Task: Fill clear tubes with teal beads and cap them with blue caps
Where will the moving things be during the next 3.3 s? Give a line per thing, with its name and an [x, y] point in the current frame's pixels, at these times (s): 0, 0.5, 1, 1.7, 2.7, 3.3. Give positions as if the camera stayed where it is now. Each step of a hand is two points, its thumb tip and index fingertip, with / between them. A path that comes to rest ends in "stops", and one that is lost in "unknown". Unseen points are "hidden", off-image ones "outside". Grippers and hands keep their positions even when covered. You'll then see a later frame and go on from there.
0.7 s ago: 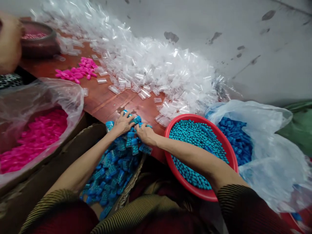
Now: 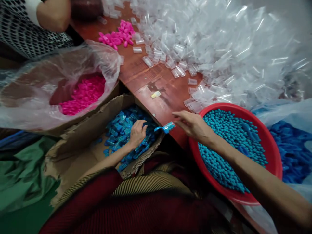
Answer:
bead-filled tube with blue cap: [168, 127] [166, 128] [162, 124] [160, 132] [169, 144] [178, 131]
left hand: [144, 126]/[145, 122] [154, 128]/[155, 122] [147, 129]/[148, 127] [159, 136]/[162, 129] [169, 147]/[170, 147] [181, 134]/[179, 133]
right hand: [175, 122]/[170, 115] [176, 130]/[169, 122] [167, 125]/[165, 125] [165, 137]/[160, 125] [173, 143]/[168, 139] [187, 127]/[177, 123]

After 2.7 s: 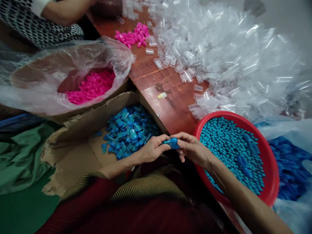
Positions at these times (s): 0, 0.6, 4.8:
bead-filled tube with blue cap: [171, 143] [182, 131] hidden
left hand: [171, 146]/[171, 146] [185, 134]/[182, 133] [259, 80]/[256, 81]
right hand: [176, 141]/[171, 138] [192, 126]/[181, 122] [274, 95]/[264, 93]

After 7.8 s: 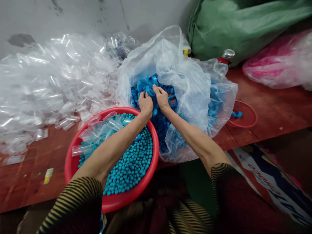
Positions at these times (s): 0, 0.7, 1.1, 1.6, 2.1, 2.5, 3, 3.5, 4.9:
handful of blue caps: [150, 91] [134, 107] [129, 118] [130, 127] stops
left hand: [147, 90]/[150, 90] [131, 111]/[133, 105] [128, 124]/[124, 113] [121, 127]/[123, 117] [105, 161]/[102, 153] [111, 161]/[106, 152] [110, 168]/[111, 159] unknown
right hand: [155, 83]/[152, 89] [133, 106]/[132, 103] [123, 108]/[125, 105] [145, 96]/[142, 92] [127, 149]/[129, 149] [129, 152]/[130, 151] [129, 155]/[130, 151] [133, 154]/[133, 154] [115, 159]/[110, 155]

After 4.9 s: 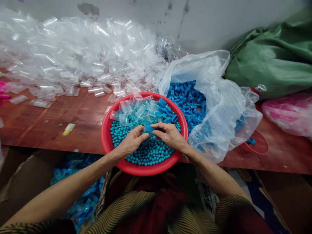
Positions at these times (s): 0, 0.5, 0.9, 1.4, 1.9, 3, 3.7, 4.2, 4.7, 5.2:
clear plastic tube: [147, 133] [147, 134] [146, 134] [147, 132] [146, 134] [91, 131] stops
blue cap: [149, 129] [148, 130] [146, 131] [147, 128] [146, 130] [90, 125] stops
clear plastic tube: hidden hidden hidden hidden hidden [128, 123] [142, 137] [147, 138] [152, 132] [146, 135]
left hand: [152, 134]/[148, 133] [151, 135]/[150, 124] [149, 133]/[148, 127] [150, 133]/[149, 123] [152, 133]/[150, 130] [130, 126]/[129, 119] [141, 141]/[143, 137] [147, 142]/[148, 143] [158, 136]/[155, 133] [151, 135]/[147, 134]
right hand: [153, 132]/[148, 128] [153, 134]/[149, 134] [153, 134]/[148, 133] [147, 138]/[143, 123] [142, 150]/[143, 127] [141, 128]/[137, 127] [166, 125]/[162, 125] [171, 123]/[171, 120] [157, 123]/[160, 119] [154, 131]/[151, 126]

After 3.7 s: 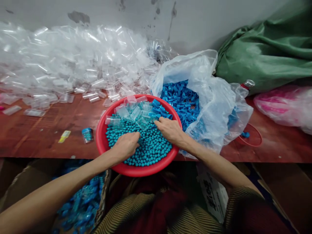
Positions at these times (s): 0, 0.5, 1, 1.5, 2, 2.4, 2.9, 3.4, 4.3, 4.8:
clear plastic tube: [138, 138] [143, 140] [147, 133] [141, 137] [143, 135] [143, 135] [142, 135] [138, 136] [138, 139] [131, 134]
blue cap: hidden hidden hidden [150, 129] [145, 132] [143, 131] [143, 131] [138, 132] [137, 135] [132, 130]
left hand: [137, 143]/[139, 139] [144, 144]/[144, 144] [152, 137]/[150, 134] [146, 136]/[142, 136] [143, 136]/[141, 134] [144, 136]/[142, 134] [143, 135]/[143, 126] [140, 133]/[139, 128] [146, 140]/[144, 135] [134, 133]/[132, 126]
right hand: [160, 125]/[157, 126] [165, 123]/[166, 120] [151, 124]/[155, 120] [149, 132]/[146, 127] [150, 135]/[141, 129] [146, 134]/[140, 129] [146, 133]/[144, 133] [143, 137]/[138, 132] [134, 155]/[135, 128] [140, 145]/[141, 117]

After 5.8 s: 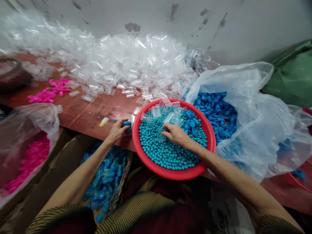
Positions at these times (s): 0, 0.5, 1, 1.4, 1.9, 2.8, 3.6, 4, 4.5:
clear plastic tube: [164, 132] [170, 150] [172, 133] [174, 139] [174, 139] [175, 142] [177, 140] [174, 141] [174, 141]
left hand: [131, 126]/[129, 120] [127, 119]/[126, 115] [167, 134]/[168, 129] [180, 139]/[176, 138] [179, 139]/[177, 137] [182, 145]/[178, 143] [183, 142]/[179, 133] [181, 141]/[177, 134] [180, 141]/[176, 134]
right hand: [162, 133]/[162, 131] [172, 147]/[174, 150] [178, 132]/[176, 135] [176, 139]/[171, 133] [192, 124]/[193, 121] [182, 136]/[179, 132] [183, 137]/[179, 140] [181, 141]/[175, 143] [183, 136]/[178, 125]

